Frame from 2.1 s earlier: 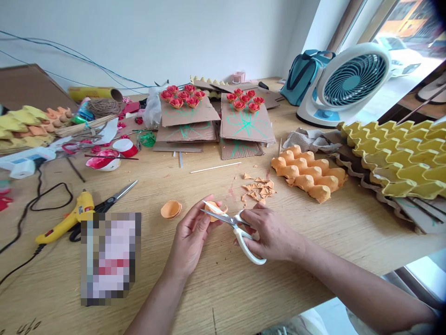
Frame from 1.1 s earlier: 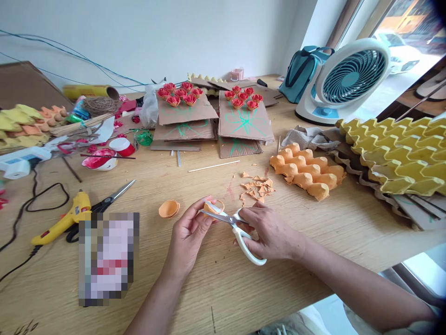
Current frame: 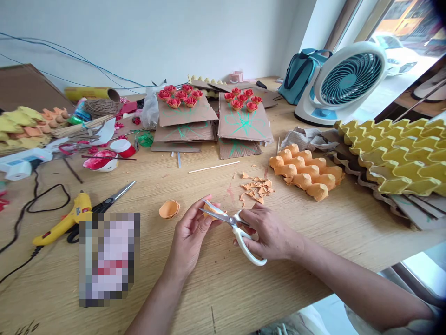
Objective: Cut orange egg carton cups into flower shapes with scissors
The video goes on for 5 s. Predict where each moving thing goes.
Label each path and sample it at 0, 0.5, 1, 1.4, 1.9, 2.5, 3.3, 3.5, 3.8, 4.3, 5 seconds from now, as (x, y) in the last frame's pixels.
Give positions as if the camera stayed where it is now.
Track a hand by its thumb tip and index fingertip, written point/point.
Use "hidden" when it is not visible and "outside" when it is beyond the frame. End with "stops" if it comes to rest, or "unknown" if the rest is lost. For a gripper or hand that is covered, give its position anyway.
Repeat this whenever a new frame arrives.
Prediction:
white-handled scissors: (233, 221) (233, 221) (232, 221) (232, 221) (233, 222) (233, 222) (233, 221) (233, 222) (233, 223) (234, 222) (238, 211)
orange egg carton cup: (212, 211) (202, 207) (205, 207) (209, 210) (210, 210) (212, 211) (207, 208) (209, 209) (206, 209) (206, 208) (202, 207)
left hand: (211, 215)/(211, 198) (205, 214)/(199, 194) (209, 215)/(205, 197) (215, 218)/(209, 199) (213, 218)/(207, 199) (211, 217)/(211, 200) (209, 215)/(208, 200) (210, 216)/(209, 201) (210, 217)/(205, 200) (210, 216)/(204, 199) (209, 214)/(204, 195)
right hand: (237, 237)/(250, 235) (235, 236)/(250, 238) (235, 237)/(246, 234) (236, 237)/(248, 235) (235, 238)/(250, 237) (237, 239)/(249, 235) (236, 236)/(249, 236) (236, 235)/(249, 235) (236, 237)/(249, 237) (234, 236)/(248, 238) (235, 225)/(253, 227)

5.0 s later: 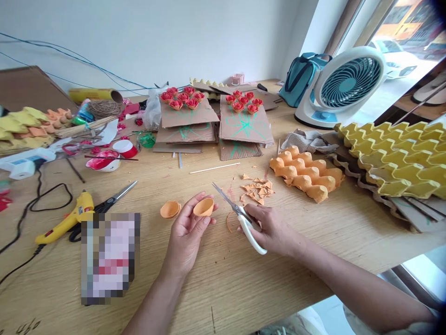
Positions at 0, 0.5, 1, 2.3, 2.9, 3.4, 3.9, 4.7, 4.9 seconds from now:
white-handled scissors: (239, 211) (242, 207) (265, 213) (250, 203) (255, 195) (253, 196) (253, 195) (246, 223) (247, 223)
orange egg carton cup: (203, 207) (203, 210) (196, 231) (182, 234) (215, 193) (215, 196) (216, 196) (225, 216) (226, 219)
left hand: (210, 214)/(206, 195) (210, 216)/(206, 196) (204, 235)/(200, 223) (192, 236)/(176, 221) (219, 198)/(215, 188) (205, 206)/(199, 189) (216, 202)/(218, 202) (223, 215)/(222, 214) (228, 220)/(227, 220)
right hand: (236, 225)/(254, 227) (243, 222)/(256, 226) (270, 221)/(282, 224) (256, 214)/(265, 218) (255, 207)/(268, 211) (255, 209)/(264, 212) (254, 208)/(263, 211) (249, 244)/(255, 238) (249, 247)/(254, 236)

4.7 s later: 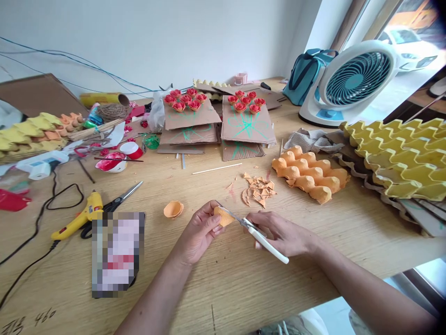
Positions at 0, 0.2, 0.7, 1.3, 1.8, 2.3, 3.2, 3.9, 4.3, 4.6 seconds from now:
white-handled scissors: (246, 224) (246, 225) (247, 228) (246, 227) (246, 231) (248, 234) (256, 205) (251, 210) (256, 205) (255, 206)
orange egg carton cup: (224, 217) (225, 221) (225, 222) (223, 224) (221, 224) (221, 227) (220, 209) (211, 208) stops
left hand: (222, 216)/(221, 215) (227, 221)/(226, 221) (226, 225)/(226, 224) (229, 228)/(224, 227) (229, 232)/(223, 233) (227, 236)/(220, 237) (225, 216)/(222, 220) (220, 214)/(215, 196) (218, 214)/(212, 196) (218, 210)/(213, 197)
right hand: (248, 245)/(255, 239) (248, 248)/(254, 237) (249, 251)/(260, 241) (249, 249)/(257, 240) (249, 252)/(260, 244) (248, 252)/(265, 248) (251, 218)/(256, 225) (247, 223)/(254, 230) (258, 211)/(256, 226) (256, 213)/(258, 229)

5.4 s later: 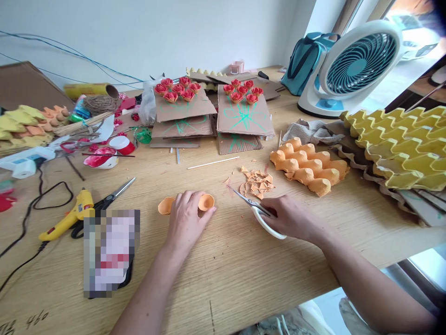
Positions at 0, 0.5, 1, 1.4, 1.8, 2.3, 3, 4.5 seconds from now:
white-handled scissors: (254, 205) (263, 203) (252, 203) (249, 205) (248, 206) (248, 202) (249, 203) (256, 188)
orange egg carton cup: (206, 202) (205, 202) (207, 202) (204, 202) (200, 196) stops
orange egg carton cup: (165, 205) (165, 205) (165, 205) (165, 205) (165, 205) (164, 206) (160, 203) (228, 208)
left hand: (211, 205)/(207, 196) (207, 203)/(199, 190) (210, 208)/(210, 194) (205, 206)/(207, 196) (206, 201)/(202, 184) (176, 203)/(172, 196) (169, 205)/(167, 196) (222, 205)/(232, 203)
right hand: (258, 216)/(272, 222) (264, 208)/(282, 216) (258, 214)/(269, 219) (254, 216)/(266, 221) (254, 217)/(265, 221) (253, 214)/(265, 218) (254, 215)/(266, 218) (246, 214)/(245, 205)

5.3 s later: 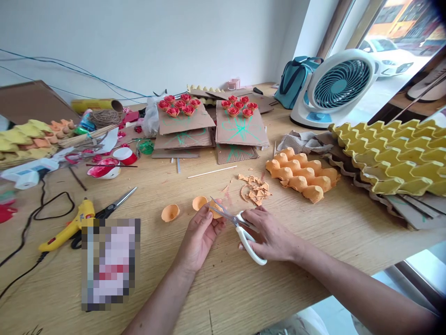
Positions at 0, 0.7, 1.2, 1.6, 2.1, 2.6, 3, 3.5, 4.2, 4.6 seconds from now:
left hand: (214, 211)/(219, 203) (219, 214)/(220, 205) (217, 215)/(218, 201) (218, 215)/(217, 199) (216, 216)/(217, 199) (214, 214)/(217, 198) (221, 216)/(222, 199) stops

